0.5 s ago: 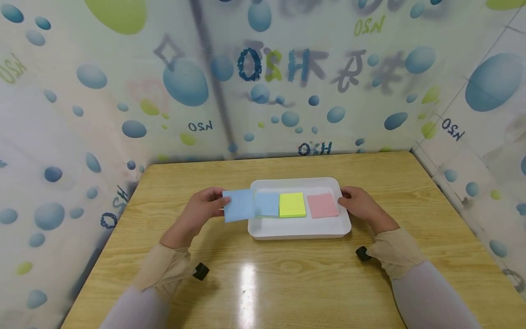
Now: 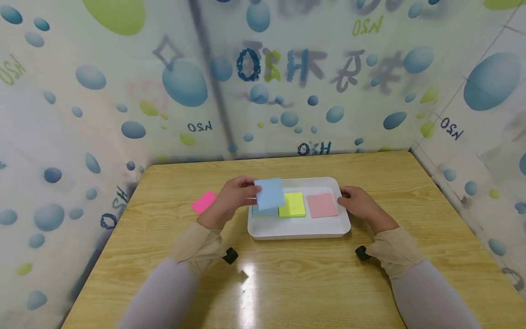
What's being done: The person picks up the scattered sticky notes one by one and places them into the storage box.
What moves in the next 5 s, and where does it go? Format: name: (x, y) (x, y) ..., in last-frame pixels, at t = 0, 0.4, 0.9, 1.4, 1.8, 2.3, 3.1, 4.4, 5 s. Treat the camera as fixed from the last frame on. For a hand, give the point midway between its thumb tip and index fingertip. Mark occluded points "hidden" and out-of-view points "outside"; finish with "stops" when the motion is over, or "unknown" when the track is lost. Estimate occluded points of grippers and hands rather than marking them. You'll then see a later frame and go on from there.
light blue sticky note pad: (270, 194) (291, 194) (309, 197) (322, 201) (322, 201) (325, 206) stops
left hand: (255, 186) (277, 186) (295, 191) (309, 194) (308, 194) (308, 195) (289, 184) (212, 181) (204, 194)

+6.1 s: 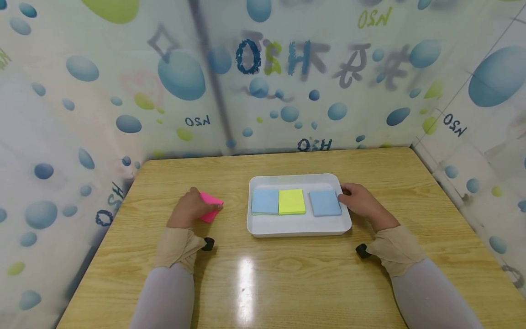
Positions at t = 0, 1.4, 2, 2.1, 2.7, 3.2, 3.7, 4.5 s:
hot pink sticky note pad: (209, 206) (211, 205) (220, 191) (223, 187) (258, 180) (287, 187) (311, 193) (326, 199)
left hand: (204, 202) (205, 195) (211, 182) (213, 180) (246, 174) (274, 180) (297, 187) (308, 192)

